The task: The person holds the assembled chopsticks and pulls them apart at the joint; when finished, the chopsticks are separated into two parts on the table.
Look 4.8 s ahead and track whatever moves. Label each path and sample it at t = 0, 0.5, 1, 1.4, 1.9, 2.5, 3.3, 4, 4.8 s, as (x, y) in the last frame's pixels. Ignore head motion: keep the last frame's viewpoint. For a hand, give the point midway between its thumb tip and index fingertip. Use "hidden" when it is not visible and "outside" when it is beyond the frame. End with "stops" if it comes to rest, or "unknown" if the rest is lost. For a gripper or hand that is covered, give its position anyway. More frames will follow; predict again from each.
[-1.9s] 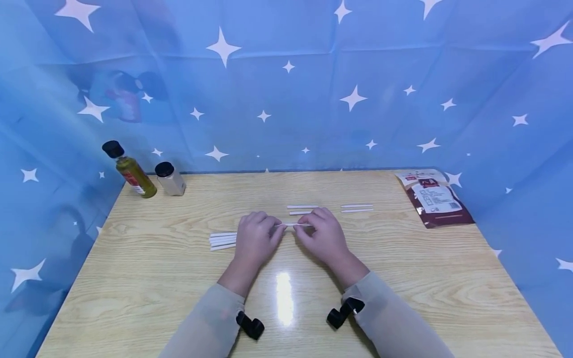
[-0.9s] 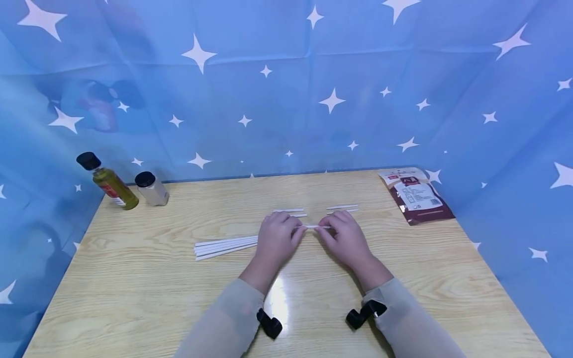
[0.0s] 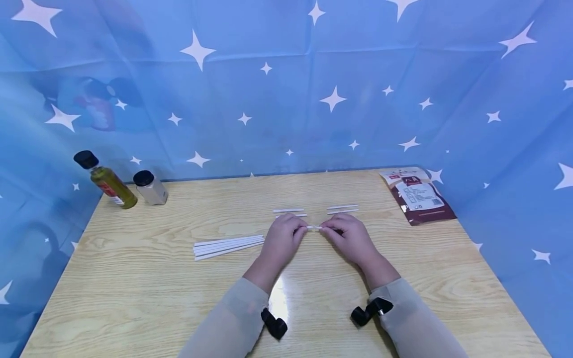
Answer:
white chopstick half: (331, 229) (336, 226) (342, 222) stops
left hand: (315, 227) (314, 225) (308, 222) (307, 222) (308, 221) (309, 217) (311, 223) (291, 228) (260, 234)
right hand: (328, 229) (331, 226) (337, 222) (341, 220) (341, 219) (341, 217) (334, 214) (307, 218) (284, 225)

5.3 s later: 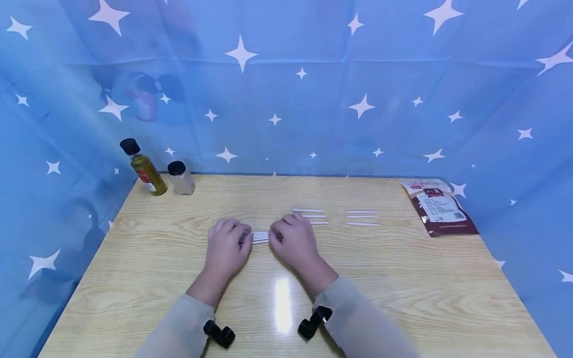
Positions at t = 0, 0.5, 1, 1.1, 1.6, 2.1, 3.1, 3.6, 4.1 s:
white chopstick half: hidden (229, 233) (232, 234) (232, 234) (233, 234) (233, 233) (241, 234) (254, 234) (270, 232)
white chopstick half: hidden (261, 232) (263, 234) (263, 234) (265, 234) (265, 232) (272, 233) (285, 234) (301, 232)
left hand: (257, 232) (243, 235) (245, 236) (245, 236) (245, 236) (244, 235) (253, 236) (265, 236) (281, 234)
right hand: (278, 231) (271, 233) (271, 234) (271, 235) (272, 235) (272, 234) (277, 235) (289, 237) (305, 234)

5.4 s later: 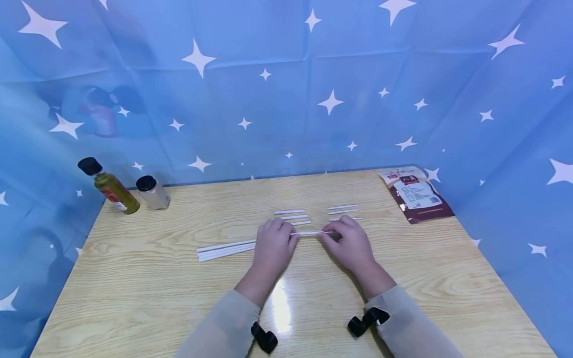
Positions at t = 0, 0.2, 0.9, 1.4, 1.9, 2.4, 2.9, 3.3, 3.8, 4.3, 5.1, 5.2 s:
white chopstick half: (291, 234) (296, 233) (299, 235) (300, 237) (299, 235) (297, 232) (296, 228) (296, 226) (295, 222) stops
white chopstick half: (322, 233) (327, 231) (330, 234) (330, 235) (332, 233) (335, 232) (344, 224) (344, 222) (344, 215) stops
left hand: (303, 235) (308, 235) (315, 235) (314, 235) (312, 234) (309, 232) (308, 226) (308, 224) (307, 221) (306, 217) stops
right hand: (327, 234) (333, 232) (332, 233) (331, 234) (333, 233) (335, 231) (343, 225) (344, 222) (343, 216) (341, 214) (338, 213) (336, 214)

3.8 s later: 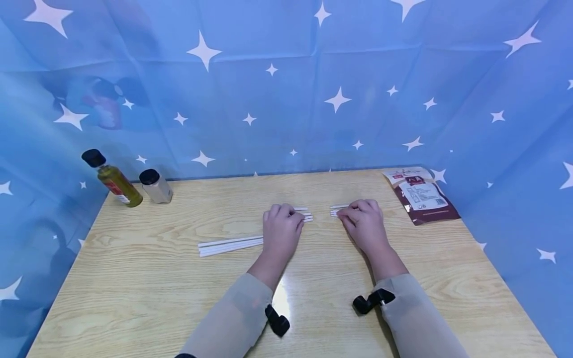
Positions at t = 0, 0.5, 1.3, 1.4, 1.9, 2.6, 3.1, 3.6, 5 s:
left hand: (310, 219) (309, 216) (307, 216) (305, 217) (295, 226) (263, 231) (245, 233) (228, 240) (230, 241)
right hand: (346, 215) (344, 213) (342, 212) (340, 213) (331, 216) (301, 221) (293, 222) (278, 226) (263, 237)

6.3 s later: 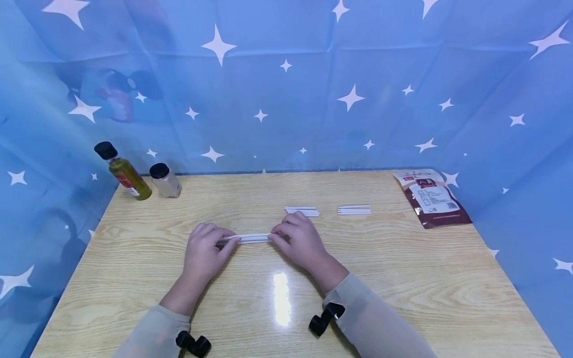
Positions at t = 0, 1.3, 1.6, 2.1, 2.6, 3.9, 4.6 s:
white chopstick half: (236, 237) (272, 231) (281, 230) (293, 228) (306, 227) stops
white chopstick half: (268, 235) (303, 231) (312, 231) (324, 229) (337, 228) (344, 233) (348, 225)
left hand: (243, 237) (277, 233) (286, 233) (298, 230) (312, 230) (327, 230) (322, 225)
right hand: (277, 236) (311, 233) (321, 233) (332, 231) (346, 229) (344, 233) (349, 226)

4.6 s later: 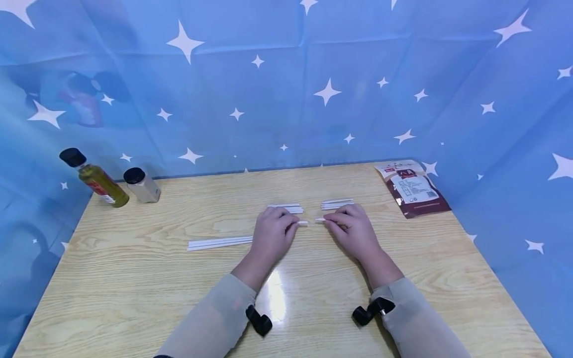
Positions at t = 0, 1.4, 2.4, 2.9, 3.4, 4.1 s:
white chopstick half: (331, 220) (338, 210) stops
left hand: (305, 222) (302, 213) (300, 220) (293, 227) (275, 235) (223, 238)
right hand: (332, 220) (339, 210) (339, 210) (316, 213) (282, 221) (251, 233)

